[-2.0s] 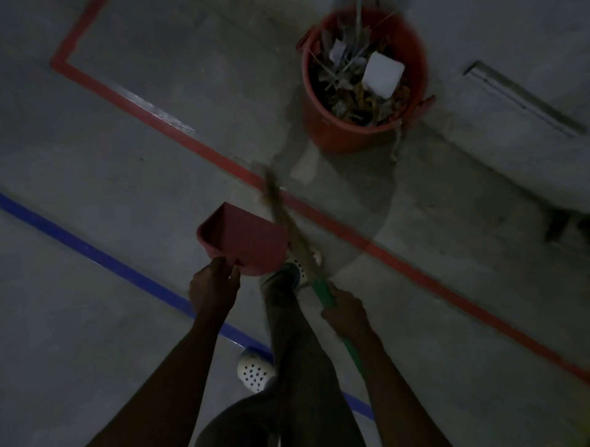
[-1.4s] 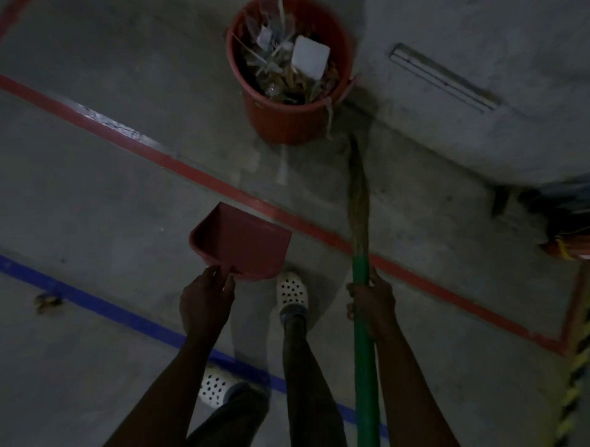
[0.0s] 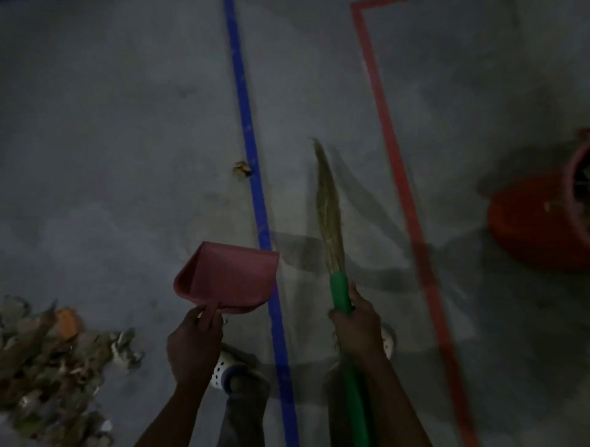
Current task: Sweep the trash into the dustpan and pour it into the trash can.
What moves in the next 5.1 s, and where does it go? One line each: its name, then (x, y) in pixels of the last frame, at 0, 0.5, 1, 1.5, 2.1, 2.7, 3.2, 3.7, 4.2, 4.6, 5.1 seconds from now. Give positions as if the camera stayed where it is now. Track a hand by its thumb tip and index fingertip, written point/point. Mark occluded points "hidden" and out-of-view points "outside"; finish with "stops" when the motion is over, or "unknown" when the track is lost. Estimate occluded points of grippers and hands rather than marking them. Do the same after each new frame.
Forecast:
red plastic dustpan: (229, 277) (131, 307) (91, 350) outside outside outside outside outside outside outside outside
grass broom with green handle: (339, 281) (215, 301) (191, 304) (133, 352) outside outside outside outside outside outside outside
pile of cardboard and wrapper scraps: (53, 373) (53, 373) (53, 373) (53, 373) (53, 373) (53, 373) outside outside outside outside outside
small crumpled brown scrap: (242, 170) (242, 170) (207, 200) hidden hidden hidden hidden hidden hidden hidden hidden
left hand: (213, 317)/(203, 310) (120, 344)/(119, 339) (91, 386)/(83, 386) outside outside outside outside outside outside outside outside
right hand: (327, 311)/(338, 273) (225, 339)/(225, 298) (190, 335)/(202, 303) (171, 402)/(154, 350) outside outside outside outside outside outside outside

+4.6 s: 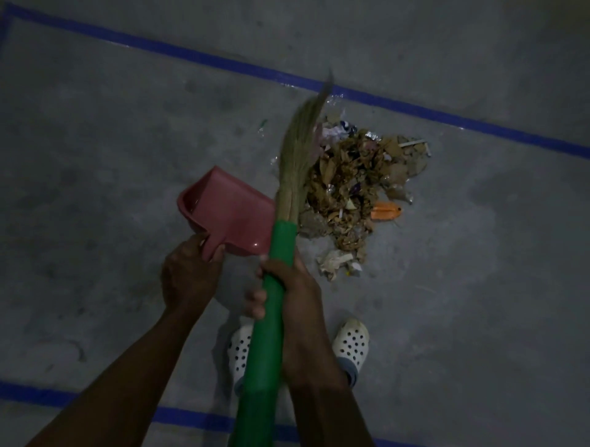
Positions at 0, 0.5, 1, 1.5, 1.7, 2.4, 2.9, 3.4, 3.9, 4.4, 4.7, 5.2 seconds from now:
red plastic dustpan: (229, 213) (238, 194) (228, 229) (259, 259) (257, 258) (274, 230) (285, 226) (289, 229) (291, 224) (288, 220) stops
grass broom with green handle: (283, 241) (305, 234) (299, 305) (372, 374) (339, 342) (328, 286) (313, 292) (312, 286) (318, 288) (308, 272) (313, 292) (300, 271)
pile of cardboard and wrapper scraps: (355, 182) (360, 180) (354, 182) (343, 185) (343, 185) (337, 191) (332, 189) (330, 186) (322, 192) (324, 184) (319, 195) (330, 186)
left hand: (221, 245)/(210, 233) (224, 228)/(212, 214) (215, 268)/(203, 255) (232, 287)/(222, 272) (228, 288)/(224, 274) (238, 233)/(237, 220) (256, 228)/(255, 217) (266, 231)/(265, 220) (258, 222)/(256, 213) (254, 217)/(255, 205) (252, 219)/(254, 206) (251, 221)/(252, 209)
right hand: (259, 254)/(264, 241) (281, 249)/(282, 246) (284, 358)/(285, 334) (348, 403)/(378, 380) (317, 367)/(342, 353) (309, 312)/(333, 301) (295, 320)/(319, 307) (296, 313)/(319, 296) (297, 320)/(321, 309) (296, 304)/(315, 282) (300, 326)/(319, 308) (295, 304)/(308, 279)

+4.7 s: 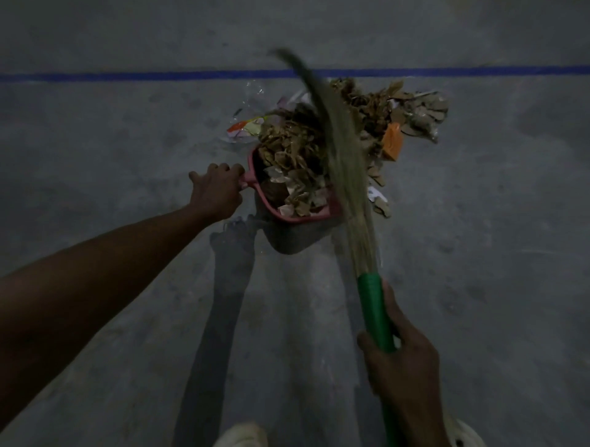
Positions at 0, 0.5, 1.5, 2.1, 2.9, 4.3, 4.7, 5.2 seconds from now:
red plastic dustpan: (289, 186) (290, 188) (291, 193) (290, 200) (294, 166) hidden hidden hidden
grass broom with green handle: (365, 256) (329, 240) (379, 248) (367, 265) (339, 253) hidden hidden hidden
pile of cardboard and wrapper scraps: (327, 138) (338, 136) (332, 140) (339, 141) (361, 109) stops
clump of brown paper scraps: hidden (284, 174) (293, 182) (288, 188) (271, 146) hidden hidden hidden
left hand: (237, 191)/(237, 173) (237, 196)/(236, 178) (233, 199)/(235, 182) (227, 201)/(233, 182) (230, 178)/(230, 162) unknown
right hand: (362, 338)/(388, 279) (337, 305)/(348, 251) (378, 322)/(407, 267) (362, 335)/(394, 279) (335, 332)/(365, 269) unknown

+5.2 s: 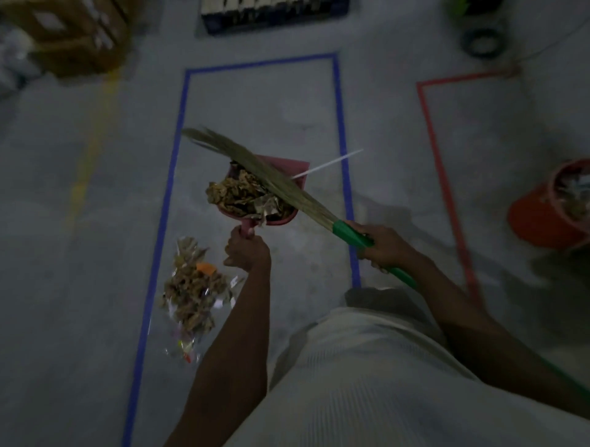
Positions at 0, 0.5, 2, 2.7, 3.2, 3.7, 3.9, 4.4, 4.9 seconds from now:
red plastic dustpan: (262, 191) (455, 122) outside outside outside outside outside outside outside
grass broom with green handle: (327, 221) (507, 184) outside outside outside outside outside outside outside
clump of brown paper scraps: (247, 194) (399, 138) (545, 204) (532, 201) (577, 201) stops
left hand: (250, 234)/(242, 230) (419, 152)/(415, 144) outside outside outside outside outside/(586, 173) outside outside
right hand: (361, 257)/(347, 220) (522, 233)/(534, 203) outside outside outside outside outside outside outside

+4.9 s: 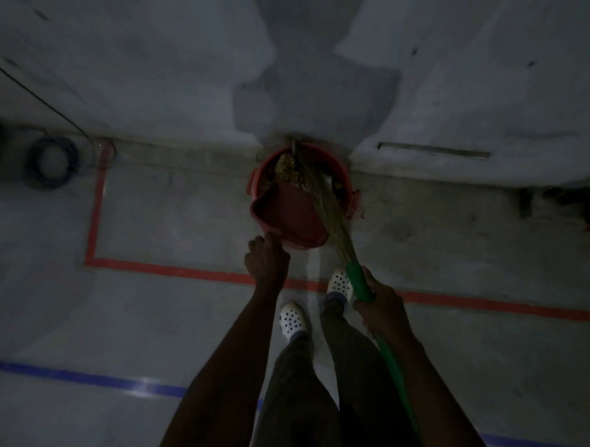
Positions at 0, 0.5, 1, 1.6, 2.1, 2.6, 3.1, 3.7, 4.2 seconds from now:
red plastic dustpan: (289, 216) (301, 225) (443, 311) outside outside outside outside outside outside
grass broom with green handle: (351, 263) (382, 286) (508, 400) outside outside outside outside outside outside
left hand: (278, 253)/(273, 247) (289, 266)/(280, 242) (407, 340)/(390, 317) outside outside outside outside outside outside
right hand: (353, 304)/(365, 267) (390, 354)/(406, 296) outside/(542, 422) outside outside outside outside outside outside

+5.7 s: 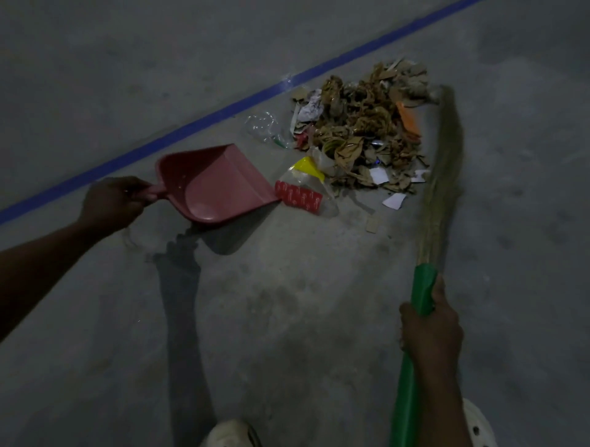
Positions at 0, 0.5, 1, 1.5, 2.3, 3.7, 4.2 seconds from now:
red plastic dustpan: (215, 184) (301, 161) (305, 165) (305, 166) (312, 168) (288, 163) (262, 170)
grass broom with green handle: (427, 258) (372, 250) (437, 248) (379, 239) (407, 235) (354, 229) (392, 233)
pile of cardboard and wrapper scraps: (360, 129) (350, 120) (343, 123) (337, 120) (318, 112) (315, 115) (315, 99)
left hand: (162, 192)/(153, 185) (267, 167)/(260, 157) (256, 173)/(256, 160) (256, 167)/(257, 154) (271, 170)/(264, 163) (239, 176)/(232, 167) (202, 190)/(196, 178)
right hand: (403, 307)/(446, 278) (358, 302)/(387, 261) (417, 320)/(459, 276) (362, 278)/(389, 239) (385, 311)/(424, 256) (353, 303)/(378, 248) (380, 305)/(417, 253)

